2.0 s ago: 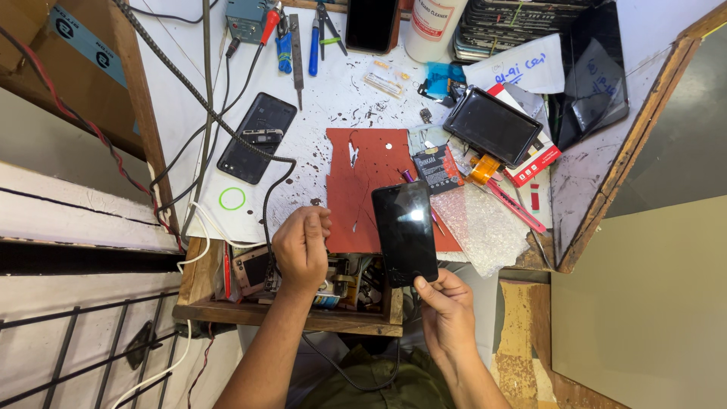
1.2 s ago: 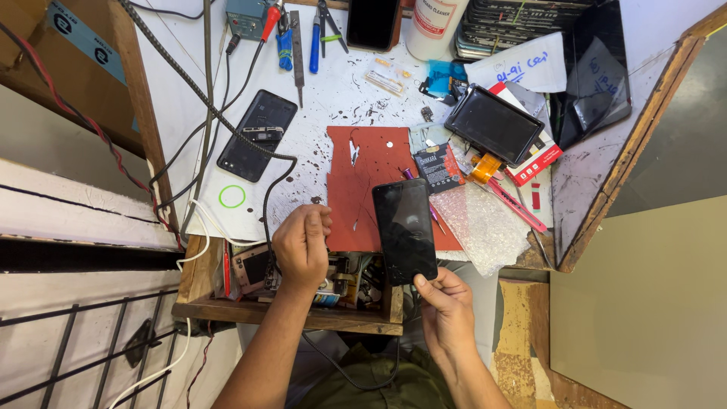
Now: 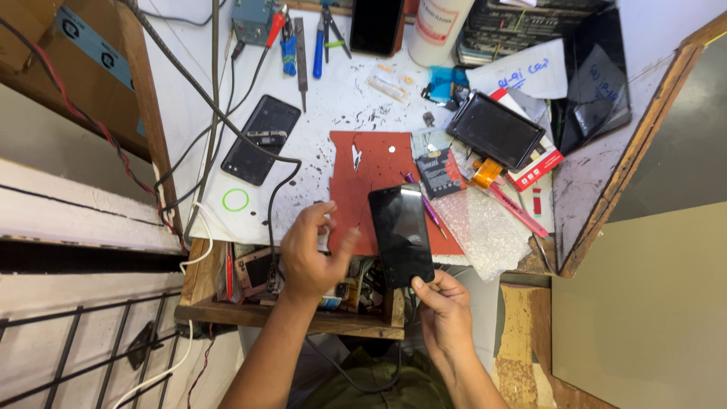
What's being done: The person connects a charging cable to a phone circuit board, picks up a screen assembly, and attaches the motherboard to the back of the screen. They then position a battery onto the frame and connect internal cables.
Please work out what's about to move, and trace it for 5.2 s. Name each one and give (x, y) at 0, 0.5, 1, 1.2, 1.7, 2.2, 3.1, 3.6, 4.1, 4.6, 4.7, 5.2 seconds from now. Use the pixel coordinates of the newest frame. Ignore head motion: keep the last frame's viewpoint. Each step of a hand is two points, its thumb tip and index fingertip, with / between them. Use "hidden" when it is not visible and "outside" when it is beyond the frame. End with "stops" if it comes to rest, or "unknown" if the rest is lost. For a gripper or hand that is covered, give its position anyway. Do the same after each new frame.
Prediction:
black smartphone with open back: (401, 235) (392, 243) (393, 243) (390, 248) (393, 249) (390, 266) (396, 242) (404, 235) stops
left hand: (357, 228)/(332, 203) (407, 257)/(373, 190) (421, 271)/(377, 189) (403, 231)/(372, 200) (416, 216)/(374, 195) (381, 195)/(368, 194) (337, 178)/(331, 187) (328, 170)/(332, 181) stops
right hand: (416, 280)/(416, 274) (412, 287)/(415, 282) (415, 290)/(416, 284) (413, 292)/(415, 286) (401, 301)/(405, 297) (399, 306)/(404, 305) (419, 287)/(418, 281) stops

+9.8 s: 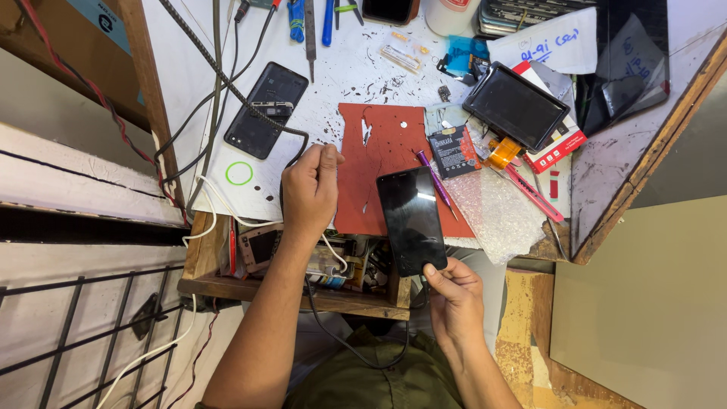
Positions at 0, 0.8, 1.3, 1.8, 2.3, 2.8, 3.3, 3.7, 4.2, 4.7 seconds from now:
black smartphone with open back: (412, 222) (415, 220) (415, 222) (422, 214) (405, 221) (396, 220) (395, 223) (391, 225) (396, 226) (401, 231)
black braided charging cable: (281, 198) (281, 198) (281, 198) (281, 198) (300, 205) (292, 204) (268, 200) (267, 201) (272, 203) (260, 216)
left hand: (332, 147)/(339, 162) (331, 146)/(340, 162) (331, 147)/(340, 163) (388, 214)/(379, 226) (431, 270)/(427, 246) (423, 264)/(410, 235) (421, 266)/(405, 227) (418, 267)/(398, 224) (424, 271)/(399, 224) (426, 272)/(401, 228)
right hand: (428, 269)/(428, 263) (429, 268)/(430, 263) (429, 270)/(430, 263) (435, 268)/(440, 261) (437, 279)/(445, 273) (434, 277)/(446, 268) (434, 278)/(445, 268) (430, 283)/(443, 270) (436, 286)/(449, 271) (462, 266)/(470, 264)

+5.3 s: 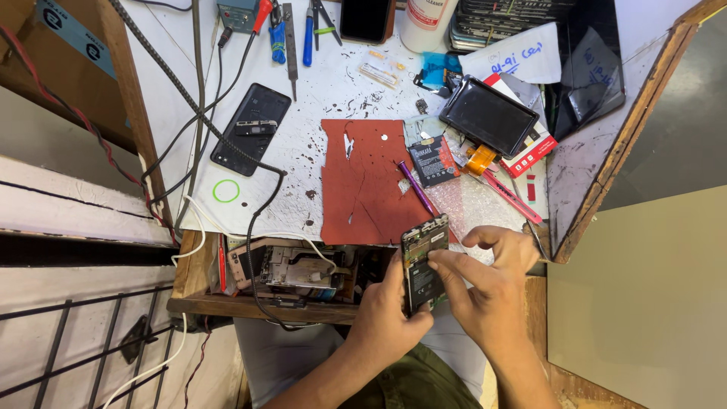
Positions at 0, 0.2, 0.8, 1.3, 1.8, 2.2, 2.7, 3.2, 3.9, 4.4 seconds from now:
black smartphone with open back: (426, 266) (430, 267) (425, 267) (413, 261) (363, 225) (357, 198) (362, 199) (362, 199) (362, 199) (369, 207)
black and orange phone battery: (433, 160) (433, 160) (433, 160) (433, 160) (422, 154) (443, 172) (416, 238) (407, 270) (430, 277) (398, 249)
left hand: (429, 307)/(413, 246) (429, 313)/(416, 247) (431, 315)/(421, 256) (428, 307)/(416, 251) (388, 263)/(367, 224) (375, 219)/(364, 195) (391, 240)/(381, 215) (385, 252)/(384, 253) (336, 203)/(330, 190) (331, 200)/(325, 190)
right hand: (436, 266)/(438, 253) (440, 268)/(439, 255) (432, 276)/(440, 258) (420, 278)/(422, 249) (409, 170)/(441, 138) (445, 164)/(449, 152) (417, 253)/(424, 214) (390, 305)/(405, 247) (436, 275)/(423, 269) (402, 253)/(403, 236)

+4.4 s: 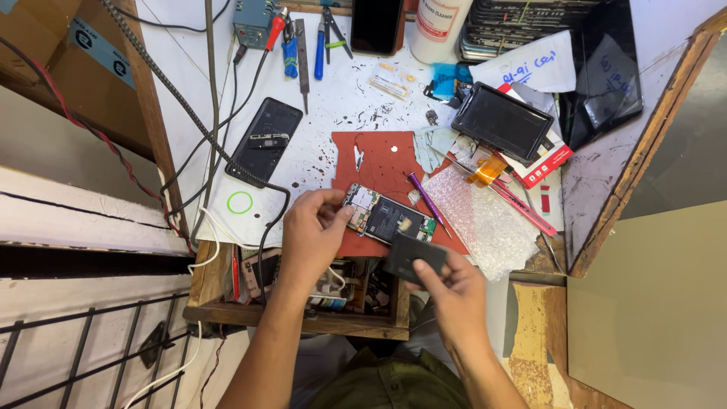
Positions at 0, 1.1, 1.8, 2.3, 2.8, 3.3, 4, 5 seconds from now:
black and orange phone battery: (415, 260) (390, 244) (390, 244) (388, 244) (382, 249) (387, 247) (387, 247) hidden
black braided charging cable: (261, 245) (261, 245) (261, 245) (261, 245) (245, 269) (278, 263) (303, 290) (283, 243)
left hand: (348, 210)/(342, 200) (370, 209)/(356, 184) (369, 208)/(355, 180) (320, 246)/(318, 247) (270, 297)/(244, 308) (298, 286)/(299, 311) (225, 234)/(240, 264) (427, 237)/(400, 194)
right hand: (419, 264)/(419, 247) (390, 247)/(401, 218) (389, 250)/(405, 215) (390, 263)/(406, 223) (384, 270)/(404, 223) (325, 373)/(328, 307) (559, 352)/(553, 346) (459, 265)/(465, 256)

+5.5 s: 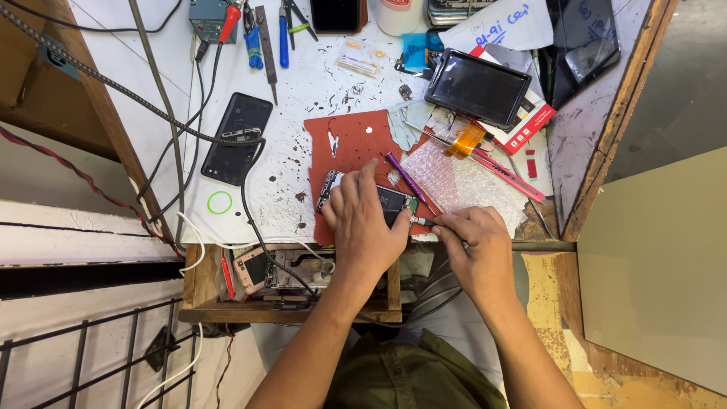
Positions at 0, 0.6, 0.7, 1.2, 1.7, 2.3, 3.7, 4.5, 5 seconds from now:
black smartphone with open back: (370, 202) (367, 199) (366, 199) (366, 199) (367, 201) (352, 218) (412, 191) (399, 195) (396, 196)
black and orange phone battery: hidden hidden hidden hidden (365, 231) (368, 241) (447, 201) (436, 197) (432, 196)
left hand: (408, 212)/(372, 160) (408, 214)/(372, 162) (408, 212)/(372, 162) (408, 211)/(374, 161) (352, 257)/(337, 172) (334, 251)/(332, 187) (304, 196)/(302, 191) (367, 213)/(321, 158) (396, 173)/(375, 144)
right hand: (436, 229)/(438, 218) (433, 229)/(435, 221) (431, 230)/(434, 222) (415, 246)/(415, 220) (396, 248)/(386, 213) (395, 248)/(379, 211) (423, 224)/(417, 219) (418, 224)/(415, 217) (417, 226)/(415, 219)

